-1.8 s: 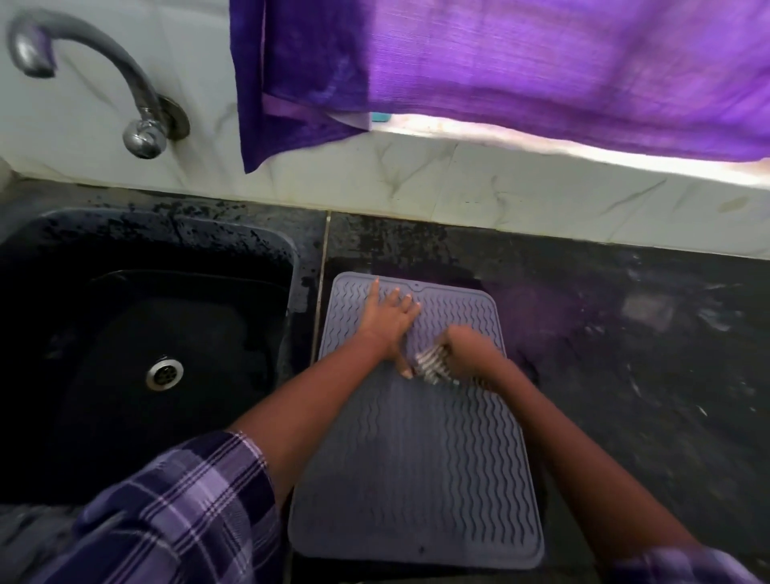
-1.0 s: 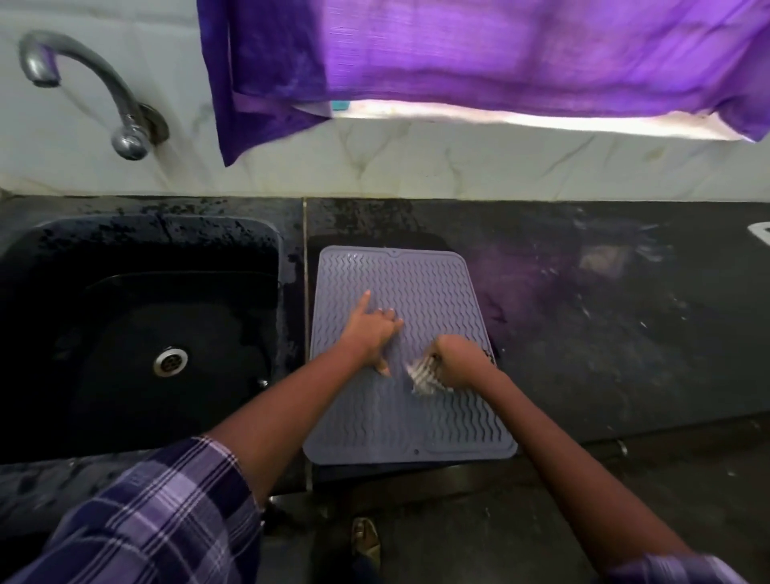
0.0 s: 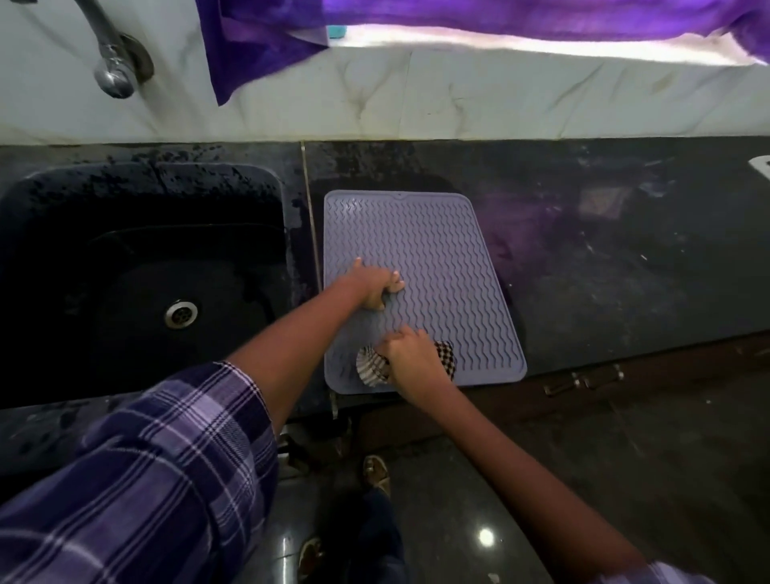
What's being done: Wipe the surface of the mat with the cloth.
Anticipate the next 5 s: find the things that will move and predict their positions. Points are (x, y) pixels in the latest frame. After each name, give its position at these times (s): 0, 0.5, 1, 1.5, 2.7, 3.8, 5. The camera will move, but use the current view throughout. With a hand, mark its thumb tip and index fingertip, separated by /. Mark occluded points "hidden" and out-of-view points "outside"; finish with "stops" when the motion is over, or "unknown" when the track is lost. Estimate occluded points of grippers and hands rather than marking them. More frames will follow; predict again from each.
checkered cloth: (392, 364) (408, 358) (389, 380) (472, 293) (452, 229) (456, 246) (480, 363)
left hand: (380, 304)/(397, 278) (379, 302)/(397, 276) (392, 311)/(396, 273) (404, 304)/(397, 279) (426, 245)/(400, 199) (419, 264)/(409, 236) (427, 334)/(413, 287)
right hand: (389, 360)/(377, 345) (404, 362)/(390, 338) (390, 380)/(369, 361) (480, 295)/(466, 286) (447, 228)/(441, 224) (461, 242)/(458, 250) (478, 364)/(469, 349)

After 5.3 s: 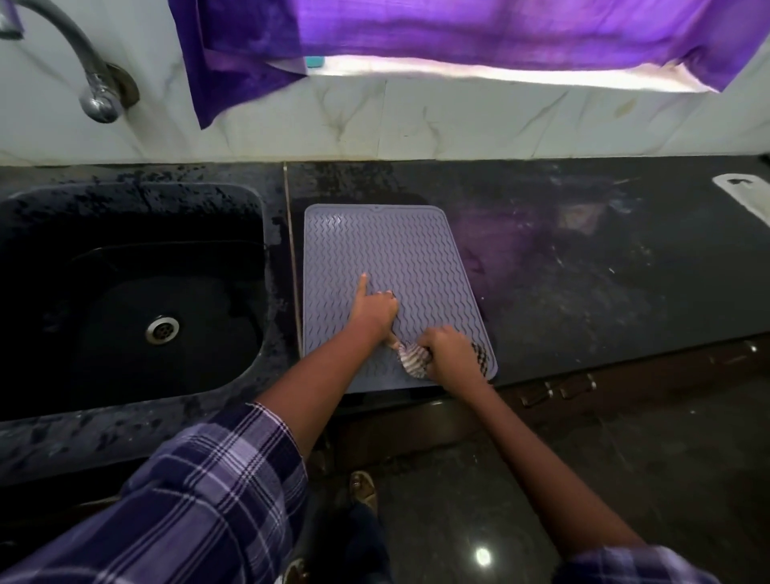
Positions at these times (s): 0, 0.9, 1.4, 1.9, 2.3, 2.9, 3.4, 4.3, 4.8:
checkered cloth: (431, 360) (445, 223) (442, 231) (423, 213) (438, 266) (437, 234) (437, 213) (453, 274) (478, 323)
left hand: (399, 341)/(389, 301) (394, 251)/(389, 231) (407, 255)/(395, 221) (410, 255)/(388, 192) (409, 257)/(387, 203) (409, 256)/(397, 210) (409, 254)/(398, 214) (411, 304)/(399, 259) (412, 303)/(401, 259)
right hand: (430, 353)/(419, 343) (450, 224)/(438, 219) (444, 225)/(437, 225) (426, 211)/(417, 209) (434, 266)/(424, 258) (438, 230)/(431, 229) (443, 210)/(432, 210) (455, 270)/(444, 269) (481, 306)/(484, 316)

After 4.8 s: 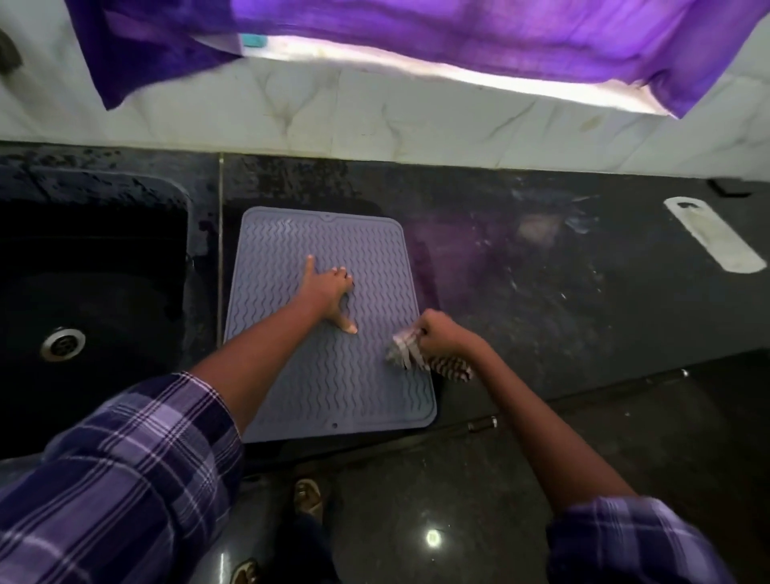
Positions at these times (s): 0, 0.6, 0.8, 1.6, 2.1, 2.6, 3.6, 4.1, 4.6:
checkered cloth: (423, 356) (390, 364) (394, 398) (393, 418) (377, 419) (387, 401) (346, 265) (288, 224) (270, 233)
left hand: (356, 329)/(347, 276) (355, 295)/(344, 276) (356, 314)/(347, 276) (349, 367)/(355, 326) (269, 390)/(315, 329) (268, 388)/(316, 330) (237, 265)/(247, 241) (263, 270)/(242, 185) (216, 226)/(243, 184)
right hand: (427, 339)/(430, 349) (390, 365)/(378, 355) (398, 398)/(384, 388) (384, 411)/(377, 398) (374, 416)/(354, 396) (387, 398)/(373, 384) (350, 270)/(345, 269) (290, 218)/(282, 213) (274, 227)/(264, 220)

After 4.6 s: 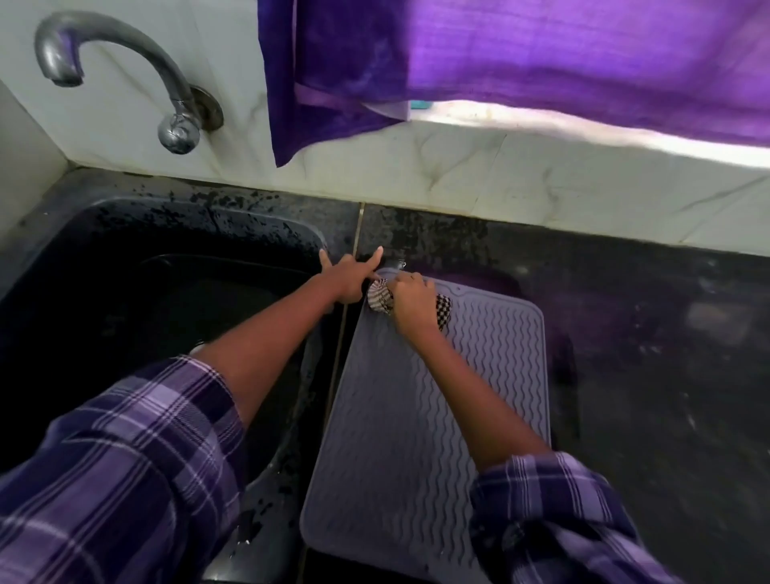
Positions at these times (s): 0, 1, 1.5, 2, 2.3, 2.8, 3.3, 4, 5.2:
checkered cloth: (395, 300) (393, 530) (471, 324) (449, 330) (447, 377) (430, 542) (524, 349) (514, 473) (538, 578)
left hand: (345, 287)/(379, 245) (365, 393)/(370, 346) (401, 367)/(412, 318) (399, 366)/(407, 311) (408, 390)/(414, 353) (401, 411)/(413, 360) (451, 404)/(454, 343) (451, 405)/(454, 344) (473, 473)/(476, 400)
right hand: (401, 296)/(391, 285) (394, 519)/(377, 512) (478, 327)/(466, 322) (448, 332)/(443, 319) (449, 381)/(443, 361) (429, 553)/(419, 512) (530, 357)/(520, 346) (513, 484)/(506, 456) outside/(530, 564)

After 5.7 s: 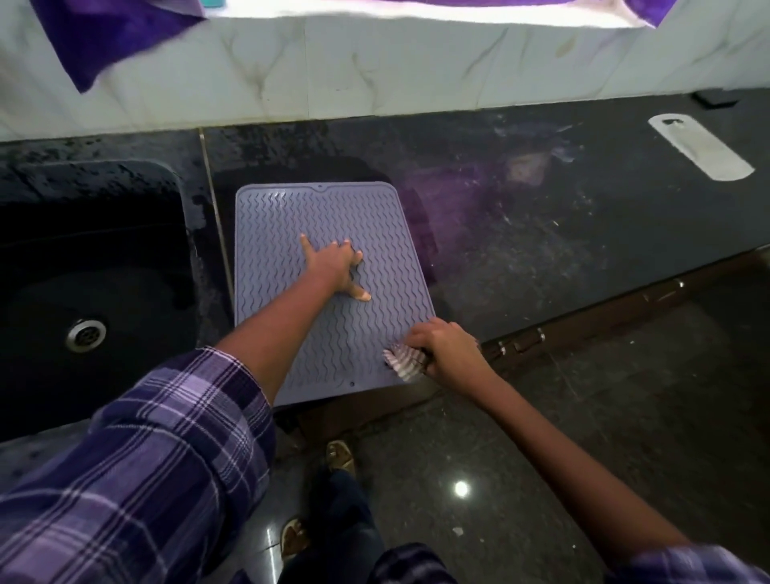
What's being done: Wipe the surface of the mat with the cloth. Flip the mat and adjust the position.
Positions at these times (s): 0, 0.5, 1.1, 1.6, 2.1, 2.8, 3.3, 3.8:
grey silicone drying mat: (333, 281) (337, 290) (336, 294) (334, 271) (328, 250) stops
checkered cloth: (413, 360) (469, 225) stops
left hand: (369, 296)/(356, 249) (360, 267)/(346, 245) (243, 192)/(237, 184) (218, 162)/(212, 164) (207, 136)/(207, 136) (250, 278)/(240, 272) (270, 358)/(260, 347) (268, 347)/(264, 336)
right hand: (419, 357)/(396, 339) (471, 238)/(472, 221) (383, 185)/(391, 181) (358, 126)/(353, 127) (372, 122)/(367, 125) (367, 240)/(373, 231) (380, 317)/(382, 308) (383, 318)/(383, 316)

